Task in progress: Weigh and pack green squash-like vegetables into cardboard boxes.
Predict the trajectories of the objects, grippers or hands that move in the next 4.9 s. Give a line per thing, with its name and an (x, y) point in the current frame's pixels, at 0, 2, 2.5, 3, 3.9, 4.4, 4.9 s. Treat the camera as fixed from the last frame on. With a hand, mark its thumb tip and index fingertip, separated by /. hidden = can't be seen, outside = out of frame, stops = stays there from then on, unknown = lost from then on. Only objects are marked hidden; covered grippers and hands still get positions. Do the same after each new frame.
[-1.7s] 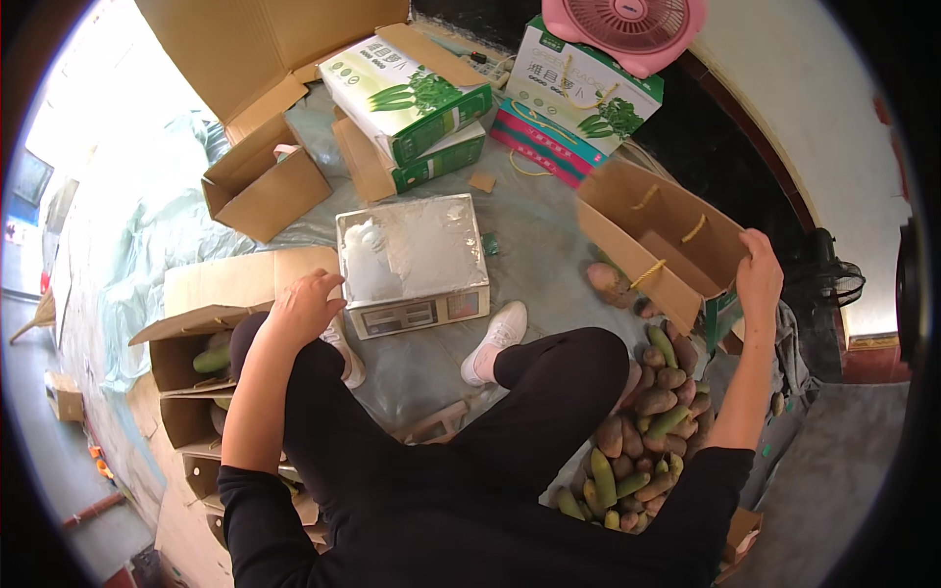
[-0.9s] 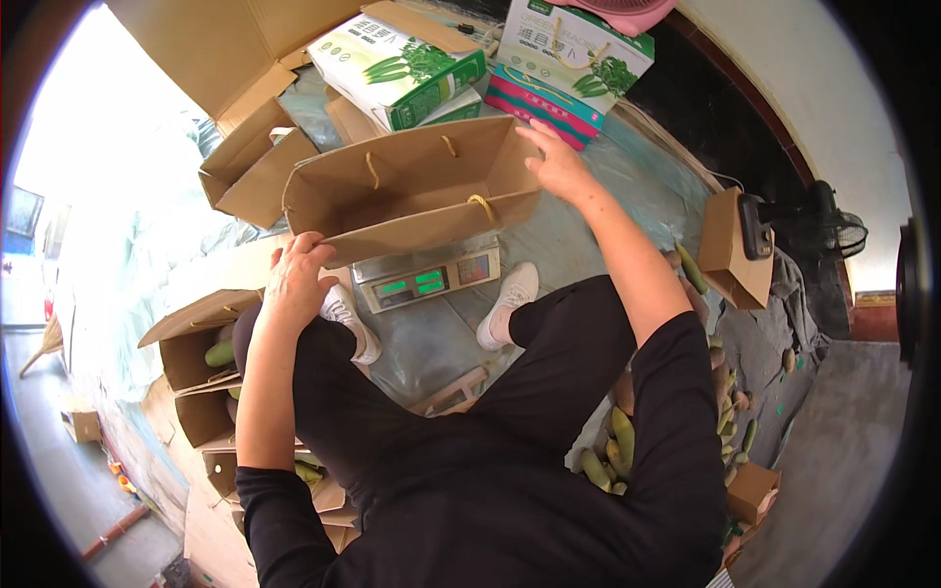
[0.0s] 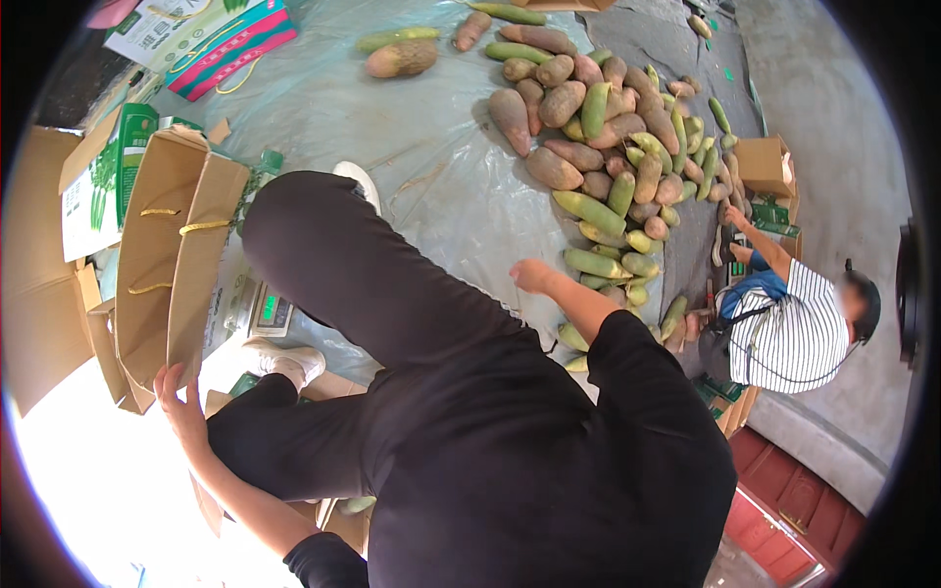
long green vegetable: (594, 263) (558, 231) (528, 232) (284, 101) (202, 268) hidden hidden
left hand: (189, 383)/(178, 369) (197, 380)/(181, 365) (189, 357)/(176, 341) (196, 360)/(190, 347) (195, 356)/(191, 344) (189, 362)/(185, 349) (186, 357)/(178, 348)
right hand: (518, 277)/(510, 272) (581, 259)/(594, 237) (537, 250)/(543, 247) (385, 119)/(366, 80) (221, 226)/(216, 222) (273, 116)/(259, 99) (538, 261)/(539, 253)

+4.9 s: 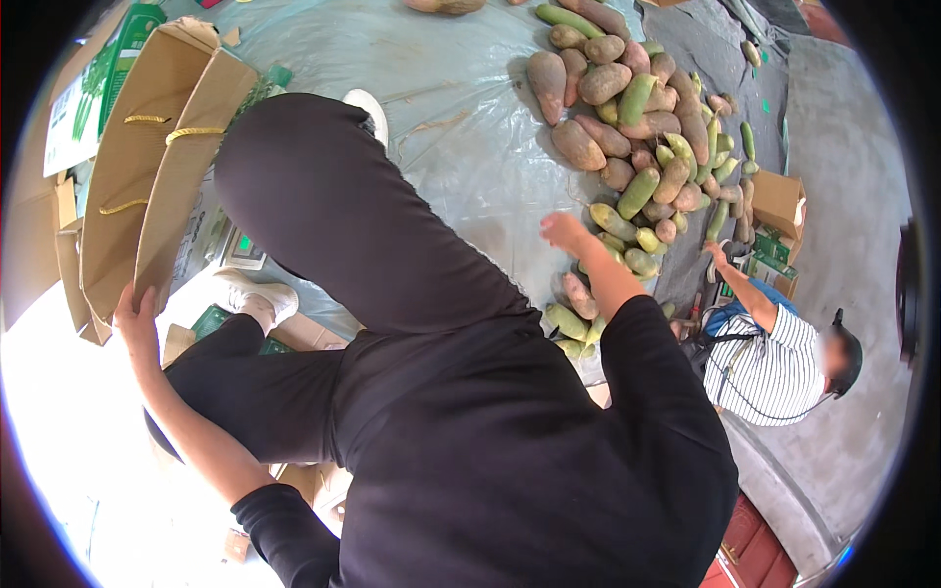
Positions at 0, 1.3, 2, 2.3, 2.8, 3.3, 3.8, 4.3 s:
open cardboard box with yellow rope handles: (159, 176) (135, 175) (183, 141) (157, 167) (162, 173) (160, 177) (156, 174) (145, 171)
pale green vegetable: hidden hidden hidden (517, 208) outside (147, 171) hidden hidden
left hand: (148, 290)/(141, 279) (139, 290)/(125, 281) (159, 281)/(145, 265) (162, 291)/(150, 277) (165, 300)/(164, 285) (158, 297)/(148, 276) (142, 298)/(129, 283) (137, 294)/(121, 281)
right hand: (539, 234)/(540, 226) (491, 316)/(495, 293) (523, 282)/(523, 278) (522, 209)/(533, 189) outside (175, 108)/(152, 84) (530, 182)/(531, 174) (571, 266)/(573, 258)

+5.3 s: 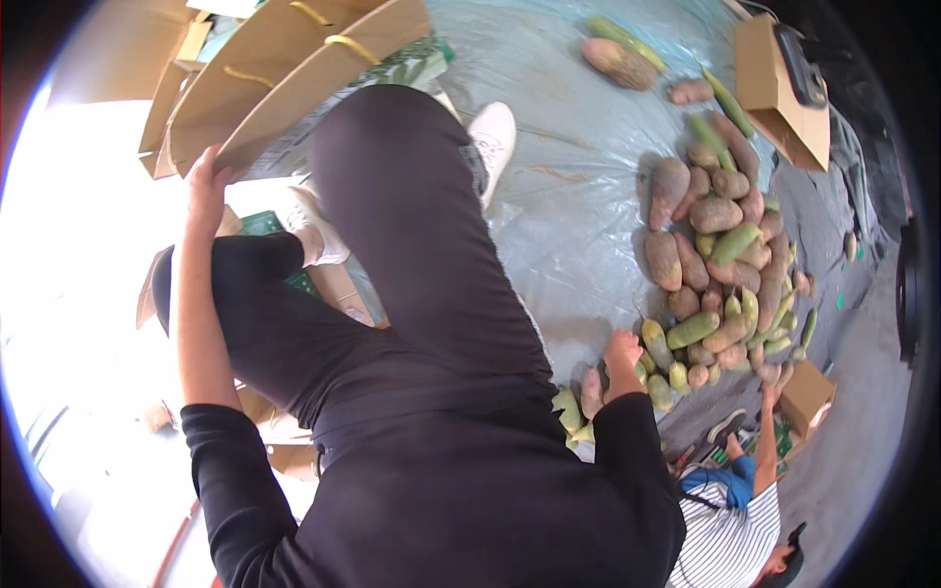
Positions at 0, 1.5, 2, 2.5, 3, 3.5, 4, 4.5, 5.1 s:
large green vegetable: hidden (285, 44) (353, 63) stops
plump brown vegetable: (619, 63) (619, 63) (619, 63) (619, 63) (613, 62) (597, 91) (562, 65) outside (259, 125)
left hand: (224, 170)/(221, 147) (234, 167)/(233, 156) (225, 175)/(225, 157) (211, 161)/(208, 154) (208, 150)/(210, 147) (215, 144)/(218, 136) (244, 162)/(239, 142) (239, 166)/(240, 140) (236, 167)/(244, 147)
right hand: (617, 341)/(619, 335) outside (514, 79)/(516, 70) (602, 99)/(607, 84) (621, 83)/(630, 45) (592, 114)/(606, 80) (545, 76)/(573, 38) (251, 21)/outside (275, 147)/(269, 106)

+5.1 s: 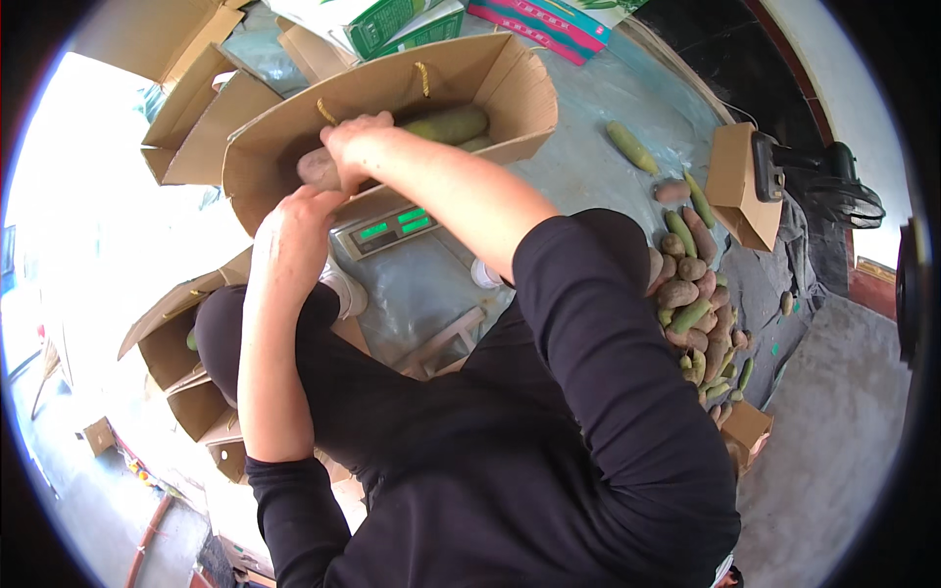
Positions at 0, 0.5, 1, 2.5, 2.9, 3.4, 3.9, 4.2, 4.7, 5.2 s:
open cardboard box with yellow rope handles: (390, 132) (378, 144) (384, 139) (395, 135) (393, 132) (394, 130) (394, 132) (400, 137) (403, 142) (404, 146)
plump brown vegetable: (324, 168) (370, 170) stops
tapered green vegetable: (631, 147) (631, 147) (631, 147) (631, 147) (631, 147) (631, 147) (631, 147) (631, 147) (631, 147) (613, 165)
green and white printed carton: hidden hidden hidden (687, 359) (707, 172) (645, 112) (645, 112) (660, 105) (666, 109) (657, 110)
right hand: (343, 199)/(333, 148) (410, 107)/(399, 75) (562, 115)/(555, 87) (506, 241)/(510, 225) (633, 234)/(648, 217) (612, 213)/(631, 208) (595, 157)/(602, 160) (610, 146)/(630, 139) (614, 145)/(631, 133) (612, 180)/(625, 158)

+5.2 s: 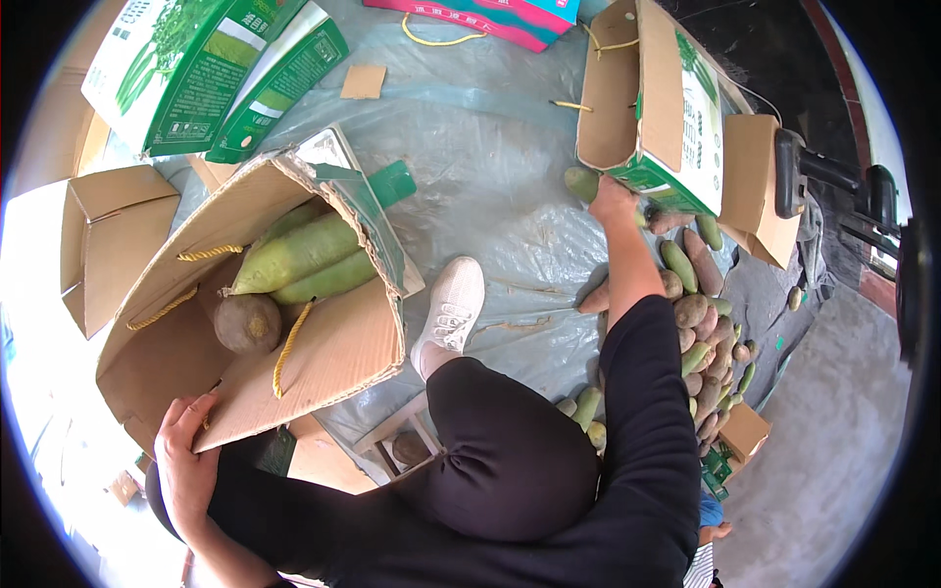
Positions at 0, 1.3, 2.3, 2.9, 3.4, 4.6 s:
open cardboard box with yellow rope handles: (257, 301) (232, 316) (199, 387) (215, 366) (228, 349) (203, 365)
tapered green vegetable: (588, 185) (548, 200) (165, 284) (207, 283) stops
green and white printed carton: (650, 106) (660, 149) stops
left hand: (212, 441)/(208, 404) (215, 449)/(211, 416) (206, 451)/(193, 423) (197, 437)/(184, 407) (189, 425)/(177, 395) (202, 443)/(186, 415)
right hand: (588, 204)/(606, 172) (527, 234)/(544, 185) (187, 406)/(135, 355) (469, 356)/(490, 225) (539, 329)/(533, 323) (536, 317)/(555, 304)

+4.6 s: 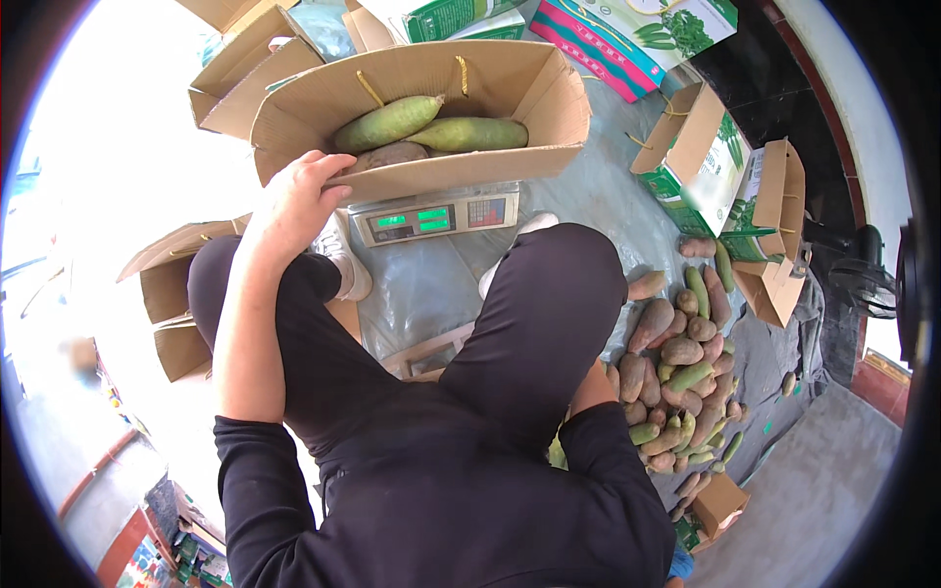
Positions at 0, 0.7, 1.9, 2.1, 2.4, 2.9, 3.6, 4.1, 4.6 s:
brown vegetable with a cut end: hidden (636, 92) (481, 150) stops
open cardboard box of vegetables with a long flap: (169, 276) (169, 276) (169, 276) (169, 276) (169, 276) (169, 276) (169, 276) (197, 279) (211, 324)
left hand: (343, 190)/(348, 163) (347, 193)/(354, 164) (347, 183)/(355, 164) (344, 182)/(353, 163) (345, 180)/(356, 160) (333, 183)/(343, 158) (185, 298)/(171, 306) (245, 289)/(247, 288) (251, 346)/(247, 333)
right hand: (579, 305)/(596, 302) (617, 143)/(649, 79) (549, 101)/(557, 73) (545, 102)/(554, 73) (556, 100)/(566, 73) (540, 100)/(552, 72) (547, 104)/(551, 73) (548, 109)/(550, 81) (547, 114)/(550, 87)

